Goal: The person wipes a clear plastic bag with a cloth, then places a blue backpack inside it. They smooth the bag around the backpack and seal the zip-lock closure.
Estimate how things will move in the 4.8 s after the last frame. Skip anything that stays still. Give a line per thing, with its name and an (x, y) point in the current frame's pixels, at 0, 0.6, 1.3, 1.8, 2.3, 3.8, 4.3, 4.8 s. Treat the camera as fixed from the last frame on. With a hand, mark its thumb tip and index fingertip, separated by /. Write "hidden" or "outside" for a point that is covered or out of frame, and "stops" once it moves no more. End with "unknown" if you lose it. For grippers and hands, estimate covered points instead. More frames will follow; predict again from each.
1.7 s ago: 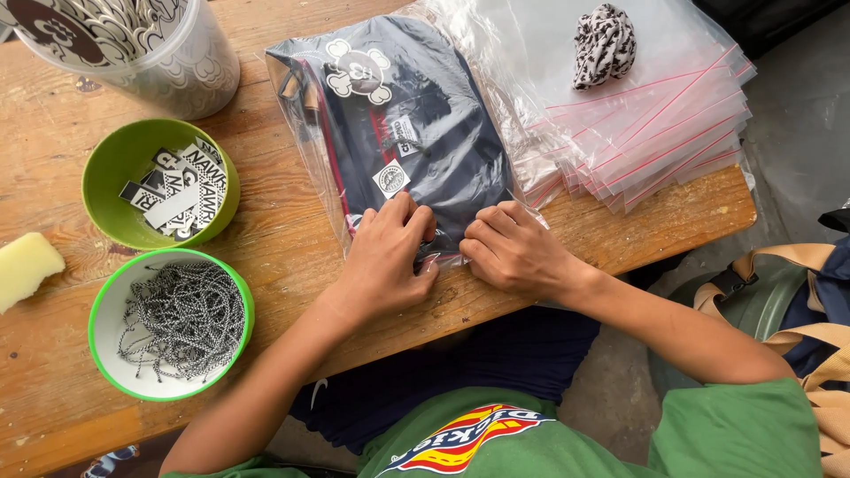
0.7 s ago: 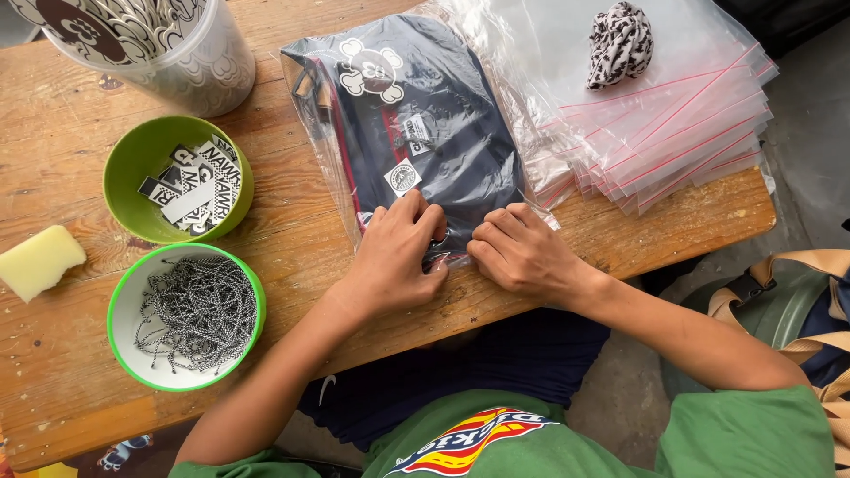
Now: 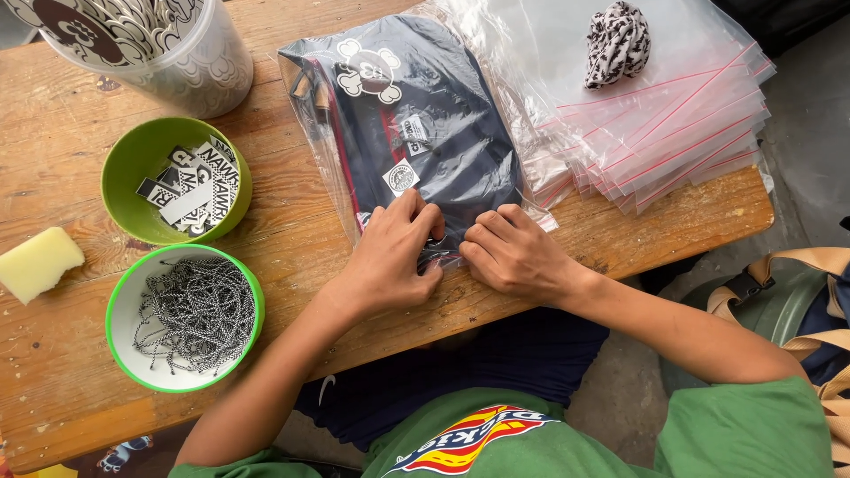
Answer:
left hand: (432, 270)/(436, 237) (434, 270)/(439, 236) (435, 270)/(440, 236) (436, 267)/(443, 235) (437, 272)/(444, 235) (424, 281)/(445, 235) (422, 281)/(446, 234) (416, 282)/(441, 239)
right hand: (467, 249)/(467, 246) (461, 252)/(464, 249) (460, 253)/(464, 249) (463, 252)/(466, 250) (459, 255)/(461, 251) (457, 254)/(455, 255) (451, 257)/(449, 256) (446, 258)/(449, 255)

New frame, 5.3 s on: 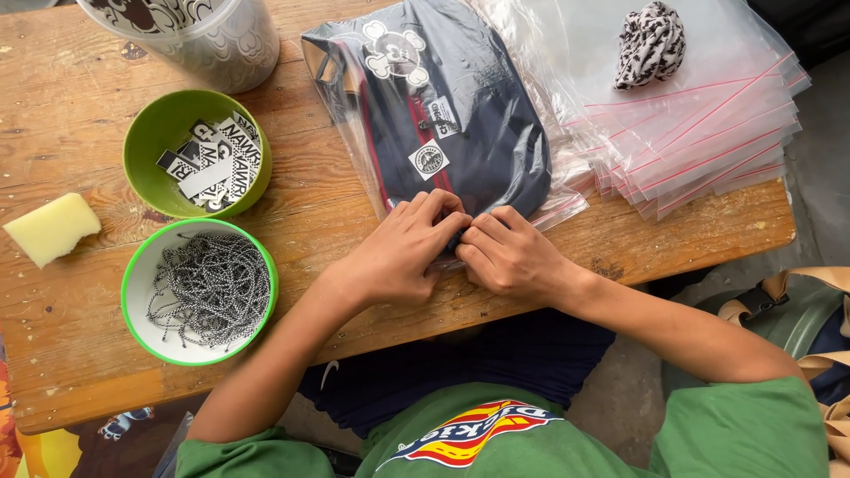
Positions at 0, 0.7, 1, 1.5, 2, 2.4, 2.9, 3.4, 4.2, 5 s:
left hand: (425, 277)/(454, 238) (425, 278)/(460, 235) (427, 283)/(464, 234) (423, 284)/(470, 227) (420, 294)/(472, 227) (421, 298)/(475, 226) (436, 239)/(476, 221) (439, 220)/(475, 217) (438, 217)/(475, 215) (443, 222)/(462, 203)
right hand: (465, 252)/(466, 250) (458, 254)/(461, 250) (458, 253)/(460, 249) (454, 258)/(455, 253) (449, 260)/(450, 256) (444, 263)/(446, 257) (443, 265)/(445, 259) (440, 263)/(445, 259) (435, 267)/(438, 260) (441, 259)/(444, 260)

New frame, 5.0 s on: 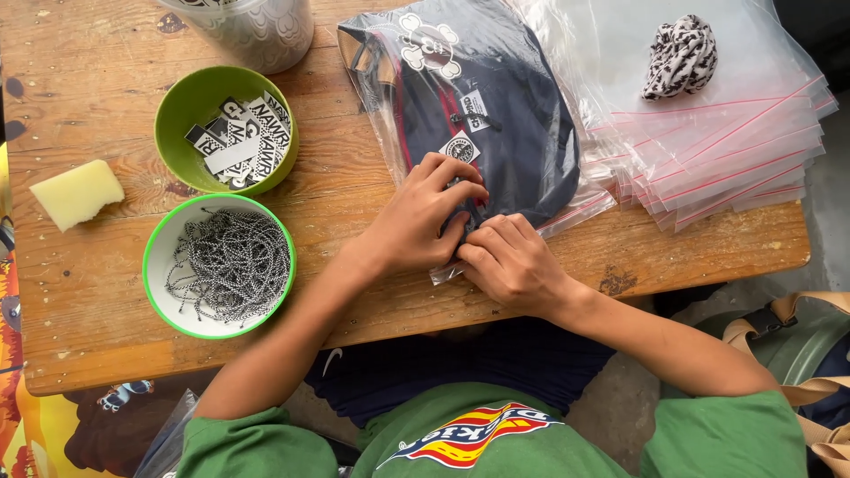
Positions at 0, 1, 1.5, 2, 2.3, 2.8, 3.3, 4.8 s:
navy blue backpack: (474, 109) (475, 108) (474, 108) (473, 109) (473, 109) (472, 108) (472, 109) (495, 157)
clear zip-lock bag: (470, 113) (471, 113) (470, 113) (469, 114) (469, 114) (469, 113) (468, 114) (489, 156)
left hand: (463, 217)/(484, 198) (455, 201)/(476, 198) (455, 200)/(475, 197) (457, 200)/(475, 196) (457, 200)/(475, 195) (446, 192)/(474, 190) (442, 184)/(469, 187) (489, 253)/(508, 201)
right hand: (460, 252)/(462, 253) (465, 257)/(459, 264) (457, 257)/(455, 257) (456, 259)/(454, 259) (452, 260)/(453, 257) (453, 259)/(453, 258) (449, 260)/(448, 258) (587, 76)/(607, 74)

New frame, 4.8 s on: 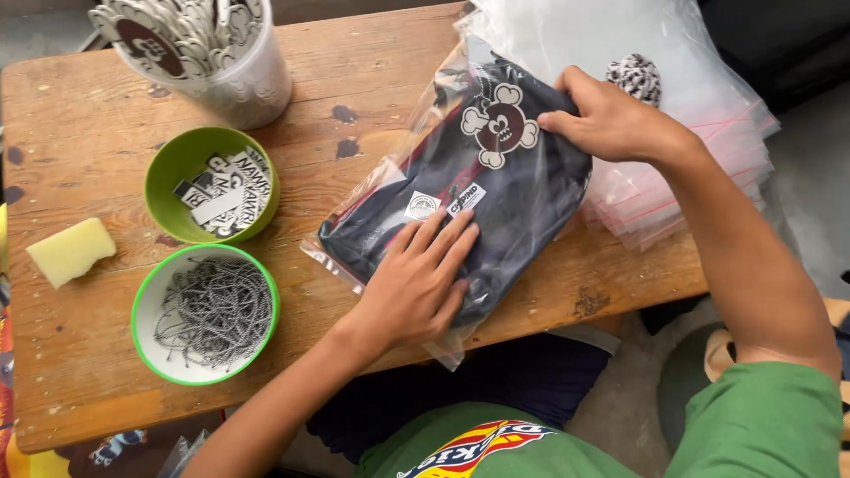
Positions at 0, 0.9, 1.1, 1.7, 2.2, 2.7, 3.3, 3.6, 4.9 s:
navy blue backpack: (462, 194) (506, 193) (513, 190) (518, 190) (512, 188) (521, 190) (479, 216) (454, 233) (429, 238)
clear zip-lock bag: (457, 194) (501, 193) (508, 187) (513, 186) (507, 185) (517, 186) (474, 216) (450, 236) (427, 246)
left hand: (462, 285)/(476, 235) (526, 296)/(539, 263) (522, 296)/(531, 252) (522, 301)/(542, 274) (519, 301)/(542, 282) (518, 301)/(545, 276) (501, 309)/(533, 287) (425, 251)/(428, 233) (433, 245)/(426, 184)
right hand: (540, 117)/(558, 114) (587, 149)/(594, 134) (632, 160)/(644, 151) (629, 149)/(632, 143) (632, 164)/(639, 167) (626, 161)/(631, 170) (568, 198)/(519, 195) (482, 232)/(465, 183) (422, 309)/(431, 205)

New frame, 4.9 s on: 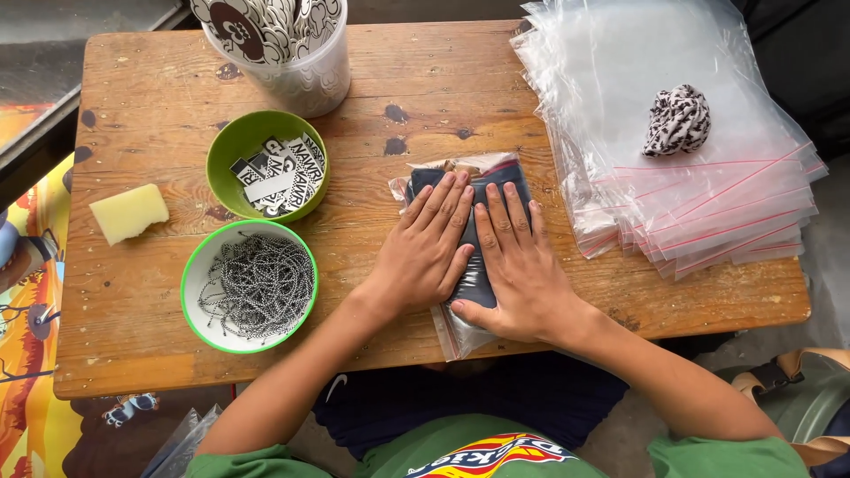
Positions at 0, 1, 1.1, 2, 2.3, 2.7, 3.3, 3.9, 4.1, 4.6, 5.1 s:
navy blue backpack: (469, 239) (473, 237) (475, 236) (468, 240) (470, 245) (473, 246) (478, 245) (479, 248) (483, 248) (488, 251) (489, 253)
clear zip-lock bag: (466, 247) (470, 243) (472, 243) (465, 245) (467, 250) (470, 251) (475, 249) (477, 250) (480, 251) (486, 254) (487, 256)
left hand: (471, 246)/(473, 187) (471, 207)/(493, 169) (467, 209)/(494, 170) (475, 220)/(489, 180) (475, 222)/(489, 181) (482, 236)/(488, 187) (479, 261)/(479, 246) (484, 291)/(474, 284) stops
right hand: (452, 308)/(475, 207) (450, 301)/(469, 213) (449, 298)/(470, 213) (456, 294)/(483, 213) (457, 291)/(486, 215) (475, 279)/(508, 210) (479, 221)/(497, 195) (394, 175)/(407, 181) (404, 176)/(414, 181) (407, 180)/(423, 183) (412, 185)/(431, 188)

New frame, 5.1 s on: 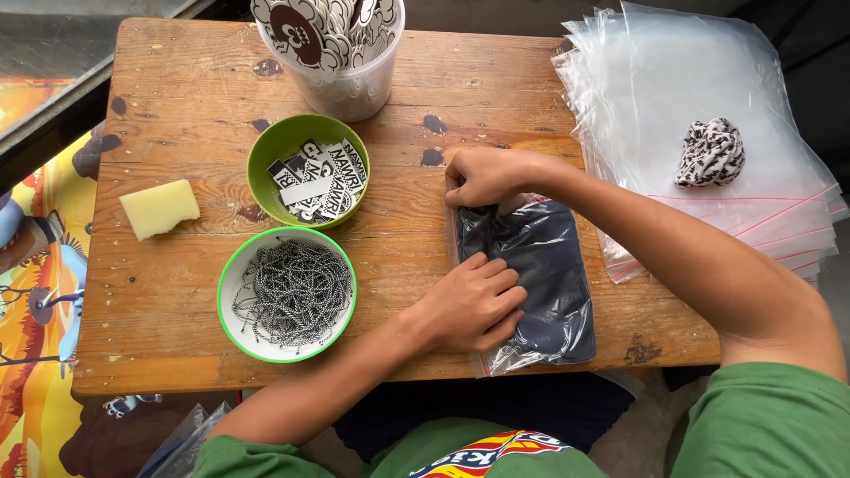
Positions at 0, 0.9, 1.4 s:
left hand: (520, 315)/(511, 305) (514, 308)/(511, 301) (479, 277)/(451, 234)
right hand: (447, 200)/(464, 204) (450, 202)/(463, 200) (504, 356)/(519, 276)

